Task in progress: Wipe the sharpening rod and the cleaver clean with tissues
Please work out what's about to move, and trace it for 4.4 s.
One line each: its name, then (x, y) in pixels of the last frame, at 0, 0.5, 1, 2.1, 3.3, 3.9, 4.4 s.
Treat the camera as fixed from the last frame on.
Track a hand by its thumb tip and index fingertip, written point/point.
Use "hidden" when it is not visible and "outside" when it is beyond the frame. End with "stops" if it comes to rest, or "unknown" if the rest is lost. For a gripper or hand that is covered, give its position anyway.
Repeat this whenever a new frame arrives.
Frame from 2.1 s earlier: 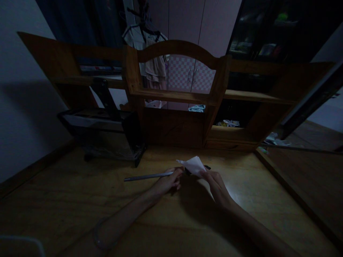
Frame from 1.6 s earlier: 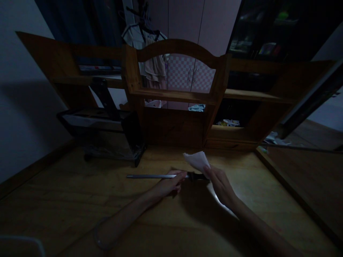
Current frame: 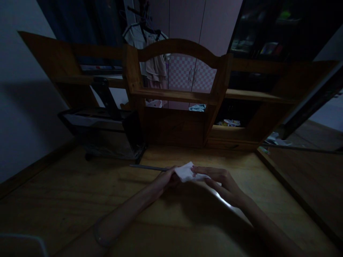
steel sharpening rod with black handle: (169, 170) (173, 174) (172, 171) (170, 178) (171, 188) (171, 184) (171, 183)
white tissue: (188, 173) (204, 159) (200, 173) (195, 177) (193, 171) (199, 165) (196, 171)
left hand: (182, 168)/(181, 175) (185, 170)/(179, 179) (182, 168)/(179, 174) (190, 176)/(190, 184) (193, 182)/(190, 185) (189, 176)/(185, 180) (190, 176)/(186, 181)
right hand: (206, 180)/(195, 175) (211, 166)/(206, 154) (210, 177)/(199, 171) (205, 181)/(192, 173) (204, 178)/(193, 169) (208, 173)/(199, 165) (203, 184)/(192, 177)

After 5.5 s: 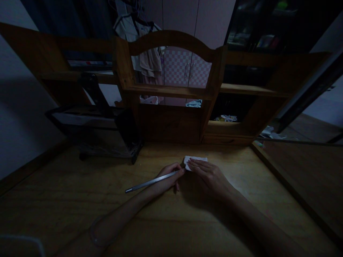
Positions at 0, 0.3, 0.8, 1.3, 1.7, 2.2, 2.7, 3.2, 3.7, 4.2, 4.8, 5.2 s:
right hand: (198, 176)/(187, 165) (199, 176)/(187, 165) (197, 175)/(186, 163) (196, 179)/(185, 168) (204, 171)/(193, 160) (196, 174)/(185, 165) (197, 175)/(186, 166) (197, 176)/(186, 167) (198, 177)/(186, 167) (198, 179)/(187, 170) (203, 180)/(194, 176) (203, 169)/(193, 157)

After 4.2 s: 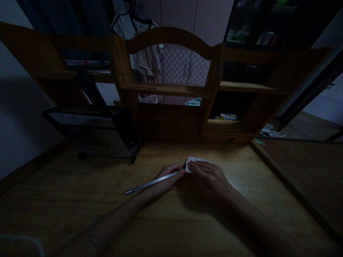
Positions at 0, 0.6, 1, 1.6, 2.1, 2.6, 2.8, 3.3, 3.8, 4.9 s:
white tissue: (193, 163) (196, 167) (193, 159) (195, 161) (195, 165) (195, 157) (195, 159) (195, 159) (196, 159) (206, 158)
right hand: (198, 178)/(186, 169) (202, 179)/(193, 175) (202, 168)/(193, 156) (197, 173)/(186, 164) (200, 177)/(191, 173) (203, 167)/(194, 157) (198, 174)/(187, 163) (194, 171)/(187, 164) (198, 167)/(193, 161) (215, 151)/(209, 156)

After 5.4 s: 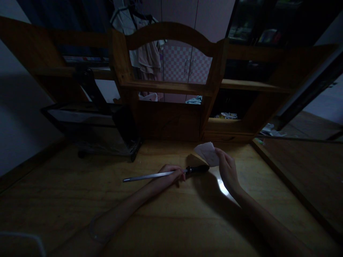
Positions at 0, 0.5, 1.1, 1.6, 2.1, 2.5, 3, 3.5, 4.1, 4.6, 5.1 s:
white tissue: (207, 154) (207, 156) (206, 156) (195, 160) (195, 162) (199, 157) (195, 161) (201, 156) (206, 158) (206, 156) (192, 161)
left hand: (183, 170)/(184, 180) (185, 175)/(183, 179) (185, 171)/(181, 173) (185, 168)/(180, 175) (184, 166)/(179, 176) (183, 167)/(180, 178) (184, 167)/(183, 178) (182, 166)/(180, 178) stops
right hand: (219, 150)/(210, 150) (219, 153)/(208, 149) (217, 152)/(206, 149) (195, 172)/(186, 165) (197, 174)/(188, 164) (206, 161)/(200, 152) (196, 169)/(189, 164) (207, 157)/(203, 154) (211, 153)/(210, 156) (213, 152)/(211, 155) (198, 171)/(188, 162)

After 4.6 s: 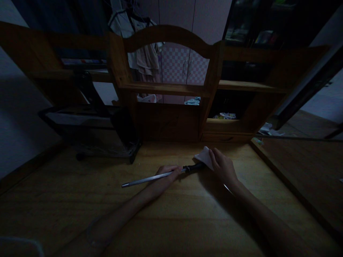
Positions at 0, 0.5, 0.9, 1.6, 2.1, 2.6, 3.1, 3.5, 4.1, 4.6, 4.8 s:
white tissue: (205, 157) (191, 162) (192, 158) (189, 162) (190, 164) (192, 160) (188, 165) (189, 166) (191, 161) stops
right hand: (212, 153)/(209, 156) (197, 172)/(187, 162) (206, 166)/(194, 159) (200, 173)/(187, 166) (200, 174)/(187, 169) (203, 166)/(194, 161) (198, 175)/(186, 168) (198, 174)/(188, 169) (202, 167)/(192, 159) stops

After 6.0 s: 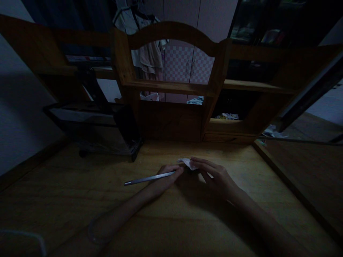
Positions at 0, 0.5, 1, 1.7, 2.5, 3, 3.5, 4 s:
white tissue: (188, 163) (188, 166) (193, 159) (188, 166) (186, 165) (195, 153) (192, 156) (188, 167)
left hand: (183, 168)/(184, 177) (183, 168)/(185, 174) (184, 167)/(181, 178) (184, 168)/(185, 175) (185, 169)/(180, 177) (186, 168)/(179, 171) (184, 165)/(179, 171) (185, 168)/(179, 176)
right hand: (203, 171)/(191, 164) (200, 175)/(188, 169) (205, 165)/(195, 161) (200, 174)/(188, 167) (199, 174)/(187, 167) (208, 162)/(199, 155) (207, 164)/(197, 157) (201, 173)/(190, 168)

